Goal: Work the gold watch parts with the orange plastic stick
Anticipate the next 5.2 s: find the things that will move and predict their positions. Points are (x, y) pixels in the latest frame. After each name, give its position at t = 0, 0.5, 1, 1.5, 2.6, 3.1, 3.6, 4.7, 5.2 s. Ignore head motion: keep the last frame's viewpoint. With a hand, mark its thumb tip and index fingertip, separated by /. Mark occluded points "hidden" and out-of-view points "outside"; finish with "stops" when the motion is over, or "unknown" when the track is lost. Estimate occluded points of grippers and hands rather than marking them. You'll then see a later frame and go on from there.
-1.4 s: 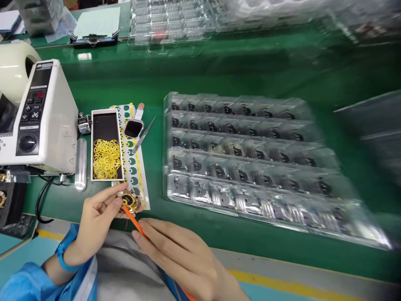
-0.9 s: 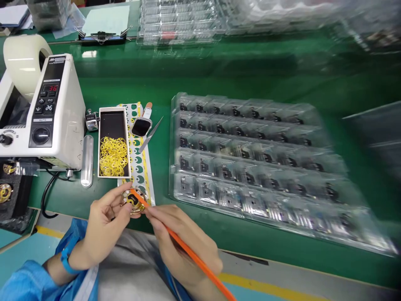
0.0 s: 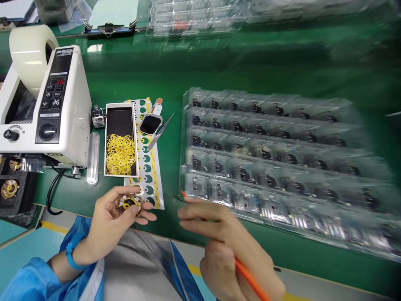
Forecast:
orange plastic stick: (233, 259) (162, 246) (150, 222) (136, 210) (145, 176) (306, 112) (305, 114) (195, 202) (185, 201)
gold watch case: (129, 205) (129, 207) (124, 205) (114, 194) (116, 204) (129, 197) (144, 189) (141, 194) (141, 198)
left hand: (143, 203)/(140, 192) (133, 207)/(143, 195) (128, 214)/(133, 192) (120, 206)/(123, 181) (115, 206)/(123, 193) unknown
right hand: (217, 241)/(175, 229) (142, 211)/(135, 209) (133, 203)/(128, 210) (117, 201)/(120, 213) (131, 166)/(132, 177) (272, 112)/(261, 112) (239, 114)/(247, 127) (150, 192)/(150, 203) (148, 193)/(145, 206)

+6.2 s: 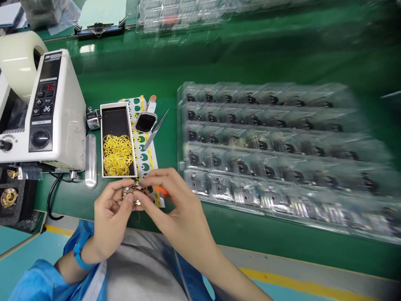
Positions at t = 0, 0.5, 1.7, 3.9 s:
orange plastic stick: (163, 191) hidden (160, 223) (172, 218)
gold watch case: (136, 196) (127, 204) (127, 206) (130, 222)
left hand: (139, 191)/(134, 185) (134, 200)/(124, 201) (129, 207)/(137, 194) (48, 188)/(57, 200)

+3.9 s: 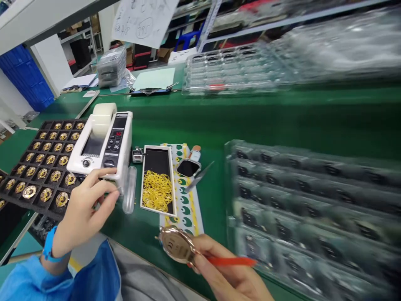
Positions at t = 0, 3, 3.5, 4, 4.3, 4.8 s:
orange plastic stick: (222, 261) hidden (242, 269) (211, 278) (272, 284) (232, 237)
gold watch case: (177, 245) (332, 137) stops
gold watch case: (62, 200) (147, 214) (163, 218) (163, 221) (164, 229) (170, 240)
left hand: (113, 194)/(117, 205) (144, 211)/(150, 200) (155, 218)/(164, 203) (164, 217)/(169, 204) (166, 226)/(175, 214) (172, 235)/(181, 228)

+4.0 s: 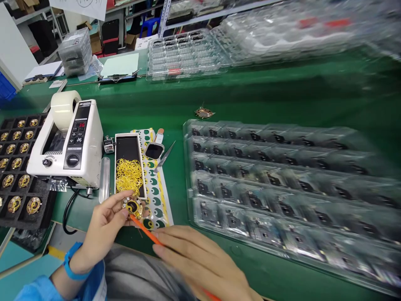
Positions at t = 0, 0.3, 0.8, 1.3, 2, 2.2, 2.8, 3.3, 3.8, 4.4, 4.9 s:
orange plastic stick: (172, 253) (214, 247) (186, 212) (253, 261) (160, 229) (165, 231) (242, 158) (276, 130) (193, 209) (190, 237) (174, 220)
gold watch case: (132, 209) (134, 216) (140, 224) (129, 219) (137, 221) (130, 210) (111, 205) (112, 203) (140, 207) (133, 214) (140, 216)
small silver watch movement: hidden hidden hidden hidden hidden hidden hidden hidden hidden (155, 224) (142, 218)
left hand: (132, 206)/(136, 192) (135, 213)/(143, 200) (140, 221)/(148, 212) (142, 223)/(137, 216) (137, 229)/(144, 207) (131, 222)/(133, 200) (113, 209)/(110, 195) (113, 206)/(109, 192) (151, 229)/(153, 220) (135, 222)/(138, 204) (136, 227)/(141, 203)
right hand: (168, 255)/(149, 250) (174, 225)/(161, 228) (173, 209)/(164, 216) (220, 238)/(186, 239) (147, 219)/(143, 227) (142, 229)/(150, 245) (224, 156)/(211, 153) (268, 133)/(256, 136) (194, 201)/(185, 206) (160, 221)/(155, 229) (147, 215)/(146, 224)

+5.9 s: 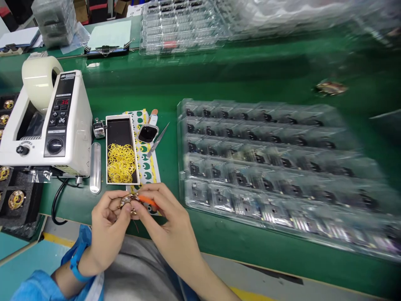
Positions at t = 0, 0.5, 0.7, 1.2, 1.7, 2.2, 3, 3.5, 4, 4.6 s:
orange plastic stick: (150, 201) (175, 256) (159, 237) (154, 233) (152, 233) (161, 243) (172, 223) (176, 230) (180, 238) (170, 224)
gold watch case: (130, 203) (122, 208) (127, 210) (125, 213) (126, 211) (123, 220) (122, 211) (132, 219) (143, 230) (146, 229)
left hand: (137, 201)/(128, 197) (131, 206)/(120, 207) (137, 209)/(127, 204) (128, 213)/(133, 205) (129, 215)/(132, 205) (135, 218)/(124, 219) (120, 209)/(130, 205) (51, 190)/(66, 185) (62, 187)/(67, 201) (140, 224)/(137, 243)
right hand: (137, 199)/(135, 200) (139, 228)/(127, 231) (138, 213)/(129, 212) (137, 218)/(127, 212) (134, 212)/(127, 210) (137, 219)/(130, 225) (133, 208)/(142, 234) unknown

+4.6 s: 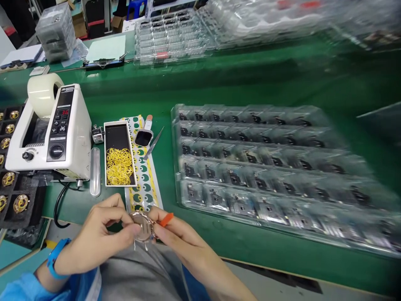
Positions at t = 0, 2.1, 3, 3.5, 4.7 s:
orange plastic stick: (164, 222) (187, 187) (149, 246) (163, 241) (154, 231)
gold watch case: (142, 227) (215, 96) stops
gold watch case: (21, 203) (80, 209) (122, 203) (127, 204) (126, 214)
left hand: (137, 223)/(134, 241) (71, 201)/(71, 206) (120, 199)/(123, 186) (127, 203)/(127, 188) (128, 221)/(134, 199)
right hand: (154, 221)/(150, 238) (176, 195)/(153, 210) (151, 250)/(137, 247) (144, 224)/(132, 221) (137, 214)/(132, 214)

